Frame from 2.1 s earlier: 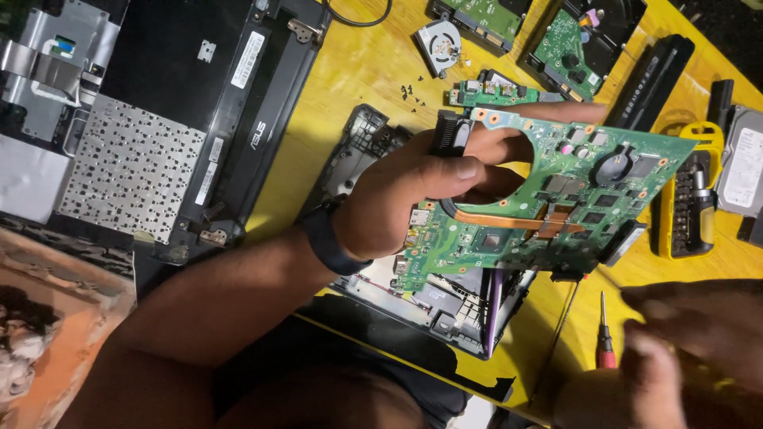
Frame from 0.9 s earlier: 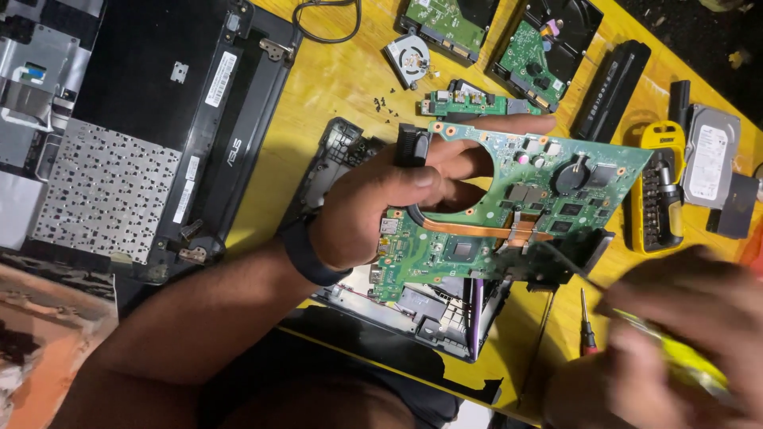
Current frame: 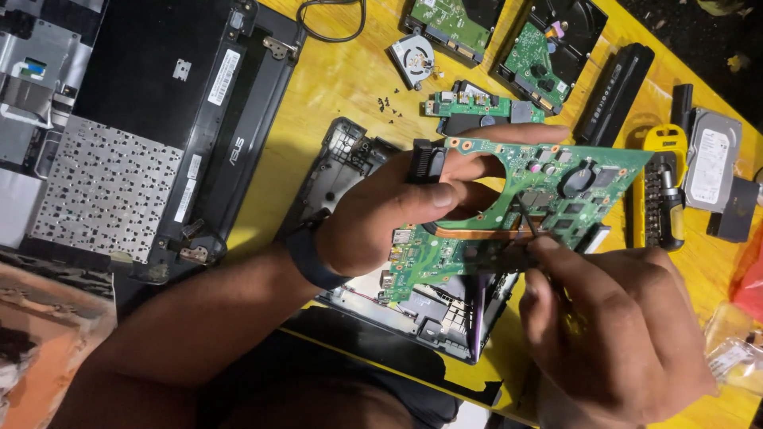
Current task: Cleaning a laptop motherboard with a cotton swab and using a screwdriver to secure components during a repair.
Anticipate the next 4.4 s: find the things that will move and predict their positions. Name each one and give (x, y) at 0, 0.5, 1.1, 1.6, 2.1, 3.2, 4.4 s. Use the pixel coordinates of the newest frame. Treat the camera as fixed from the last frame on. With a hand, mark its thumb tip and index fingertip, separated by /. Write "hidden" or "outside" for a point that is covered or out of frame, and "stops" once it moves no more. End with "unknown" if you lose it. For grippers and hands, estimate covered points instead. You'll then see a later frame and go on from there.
green laptop motherboard with copper heat pipe: (510, 218) (511, 213) (509, 218) (519, 228) (517, 229) (532, 232) (548, 235)
yellow-handled screwdriver: (554, 280) (550, 279) (668, 328) (630, 290) (631, 289) outside outside
left hand: (450, 195)/(484, 152) (469, 199)/(537, 142) (477, 202)/(553, 151) (478, 217)/(561, 163) (476, 212)/(556, 177) (471, 212)/(499, 214) (508, 212)/(567, 157)
right hand: (536, 267)/(552, 244) (531, 262)/(543, 239) (613, 307)/(628, 292) (606, 279)/(607, 256) (605, 265)/(599, 257) outside outside

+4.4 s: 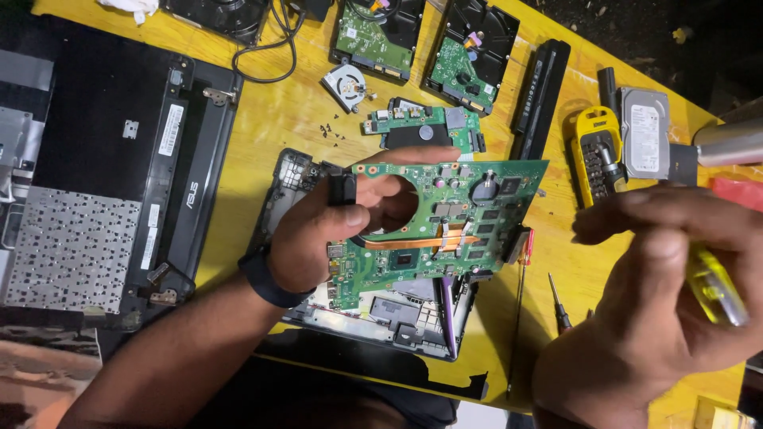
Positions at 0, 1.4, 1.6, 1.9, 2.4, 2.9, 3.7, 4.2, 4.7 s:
green laptop motherboard with copper heat pipe: (434, 229) (434, 229) (427, 213) (427, 209) (434, 223) (441, 225) (432, 223) (434, 233) (430, 226)
yellow-handled screwdriver: (697, 265) (560, 206) (608, 207) (747, 284) (584, 306) (509, 317) stops
purple and white toothbrush: (447, 310) (447, 310) (447, 310) (447, 310) (447, 310) (447, 310) (449, 297) (538, 280) (503, 264)
left hand: (374, 216)/(454, 158) (372, 207)/(450, 163) (358, 190)/(433, 157) (374, 177)/(437, 124) (366, 196)/(412, 156) (385, 202)/(421, 178) (367, 189)/(411, 142) (368, 205)/(406, 182) (361, 201)/(397, 177)
right hand: (656, 224)/(637, 206) (570, 162)/(564, 179) (644, 165)/(627, 167) outside (517, 308)/(522, 288) (610, 339)/(608, 326) (459, 322)/(469, 290) (554, 319)/(571, 284) (535, 294)/(533, 271)

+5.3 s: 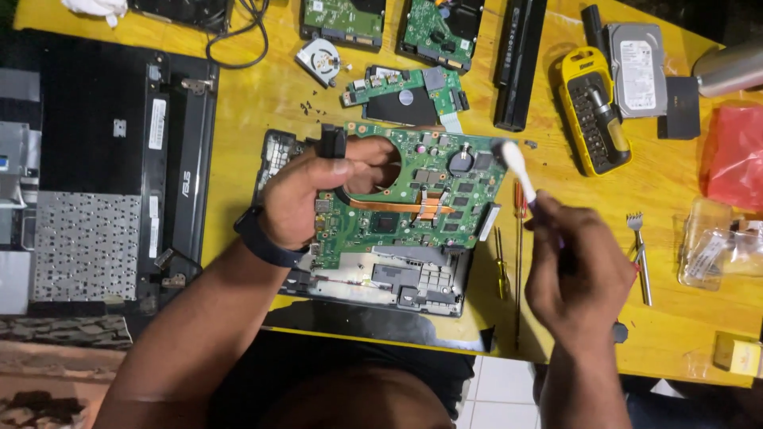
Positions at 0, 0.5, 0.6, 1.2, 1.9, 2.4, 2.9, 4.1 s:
green laptop motherboard with copper heat pipe: (409, 193) (405, 195) (404, 191) (404, 194) (406, 195) (404, 184) (407, 170) (407, 155)
purple and white toothbrush: (533, 203) (529, 226) (522, 226) (500, 268) (505, 291) (507, 276) (495, 272) (491, 237)
left hand: (341, 166)/(381, 144) (339, 161)/(387, 143) (337, 161)/(386, 143) (333, 158)/(384, 145) (338, 157)/(389, 142) (337, 146)/(388, 133) (339, 124)/(383, 130) (334, 117)/(379, 113)
right hand: (538, 227)/(534, 208) (558, 247)/(538, 237) (551, 256)/(532, 249) (535, 299)/(509, 282) (538, 312)/(510, 293) (533, 304)/(513, 286) (496, 285)/(498, 272) (498, 250)/(497, 236)

